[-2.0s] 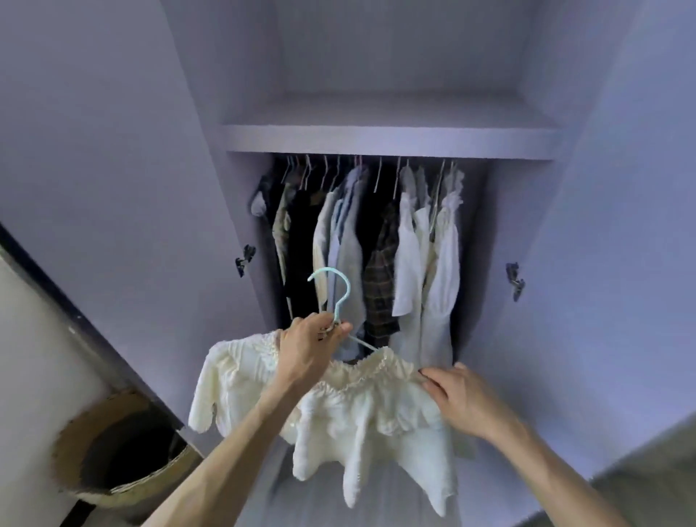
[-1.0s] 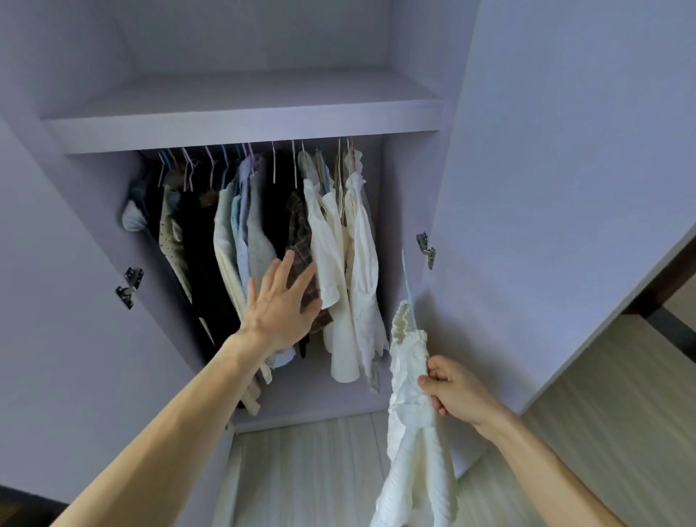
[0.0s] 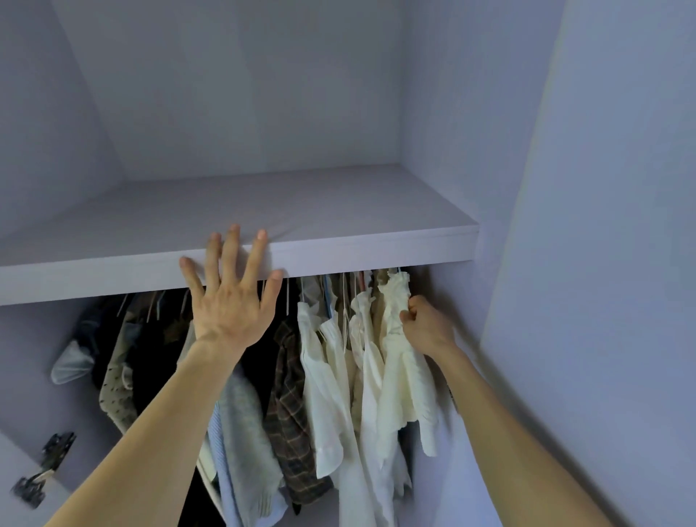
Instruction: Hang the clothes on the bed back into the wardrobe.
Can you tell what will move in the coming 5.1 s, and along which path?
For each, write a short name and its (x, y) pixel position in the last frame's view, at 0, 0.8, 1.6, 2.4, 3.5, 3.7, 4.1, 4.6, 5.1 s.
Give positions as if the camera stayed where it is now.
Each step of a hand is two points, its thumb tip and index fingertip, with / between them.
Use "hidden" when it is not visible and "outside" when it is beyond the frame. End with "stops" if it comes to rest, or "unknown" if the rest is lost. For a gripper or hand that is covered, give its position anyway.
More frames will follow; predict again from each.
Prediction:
cream ruffled blouse on a teal hanger: (405, 364) (389, 380) (396, 363) (400, 408) stops
left hand: (277, 271)/(255, 229) (279, 273)/(257, 230) (273, 298)/(250, 243) outside unknown
right hand: (406, 310)/(411, 315) (388, 327)/(391, 328) (397, 363)/(399, 342) outside unknown

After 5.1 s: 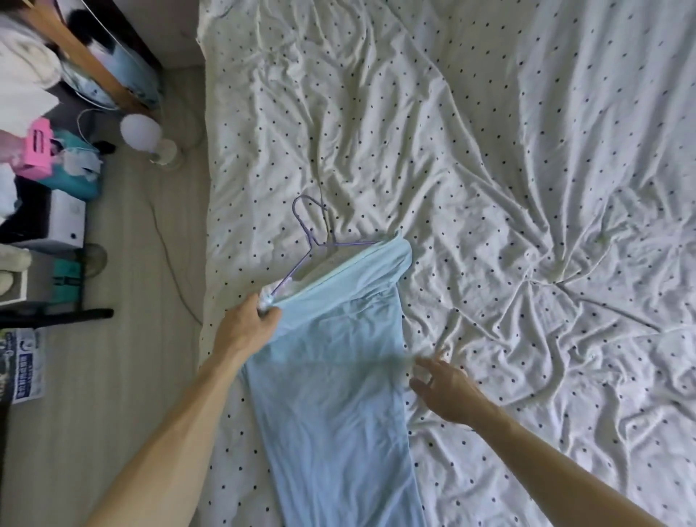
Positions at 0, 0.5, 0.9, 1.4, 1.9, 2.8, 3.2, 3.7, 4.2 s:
light blue dress on a purple hanger: (339, 391) (394, 463) outside outside hidden hidden hidden hidden hidden
left hand: (272, 307)/(262, 315) (602, 497)/(558, 476) outside unknown
right hand: (413, 378)/(416, 356) (607, 499)/(588, 525) outside unknown

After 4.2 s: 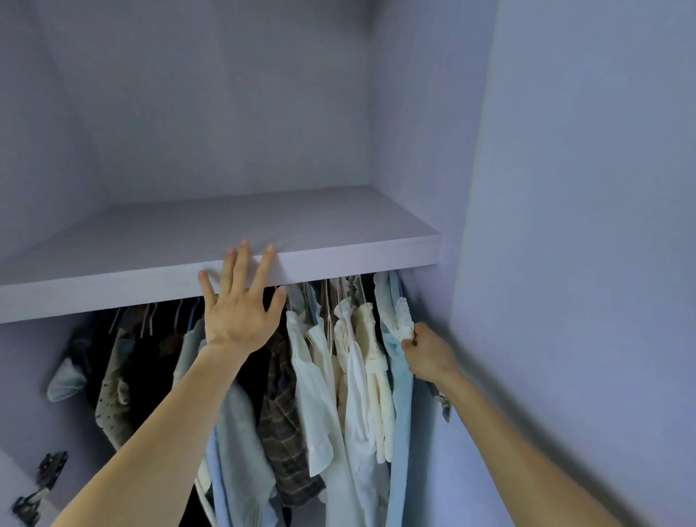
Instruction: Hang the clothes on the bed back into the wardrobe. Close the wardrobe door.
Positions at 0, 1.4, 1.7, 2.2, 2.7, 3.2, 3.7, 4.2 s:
light blue dress on a purple hanger: (401, 407) (386, 318) (387, 327) (396, 369) (396, 369) (396, 369) hidden hidden
wardrobe door without a handle: (582, 261) (582, 261) (582, 261) (582, 261) (582, 261) (582, 261) (555, 374) (504, 376)
left hand: (280, 285)/(265, 244) (286, 284)/(267, 246) (286, 287)/(265, 248) outside/(242, 492) outside outside outside outside
right hand: (410, 340)/(412, 345) (392, 332)/(394, 320) (385, 341)/(396, 326) (380, 490)/(364, 463) outside outside outside outside

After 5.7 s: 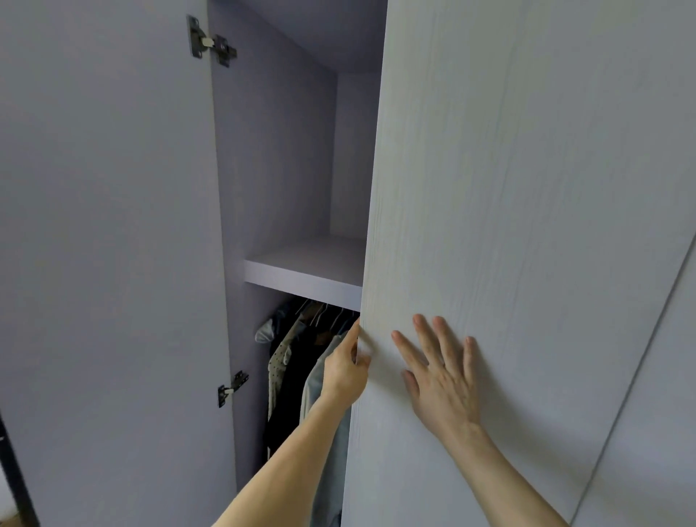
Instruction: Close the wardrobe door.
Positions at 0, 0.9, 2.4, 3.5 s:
wardrobe door without a handle: (517, 261) (359, 422) stops
wardrobe door with a long black handle: (114, 272) (114, 272) (228, 272) (284, 209)
left hand: (363, 354)/(363, 316) outside (220, 340)/(214, 333) (359, 295)/(350, 293)
right hand: (411, 368)/(404, 328) (140, 482)/(138, 443) (225, 419)/(241, 374) (353, 355)/(366, 341)

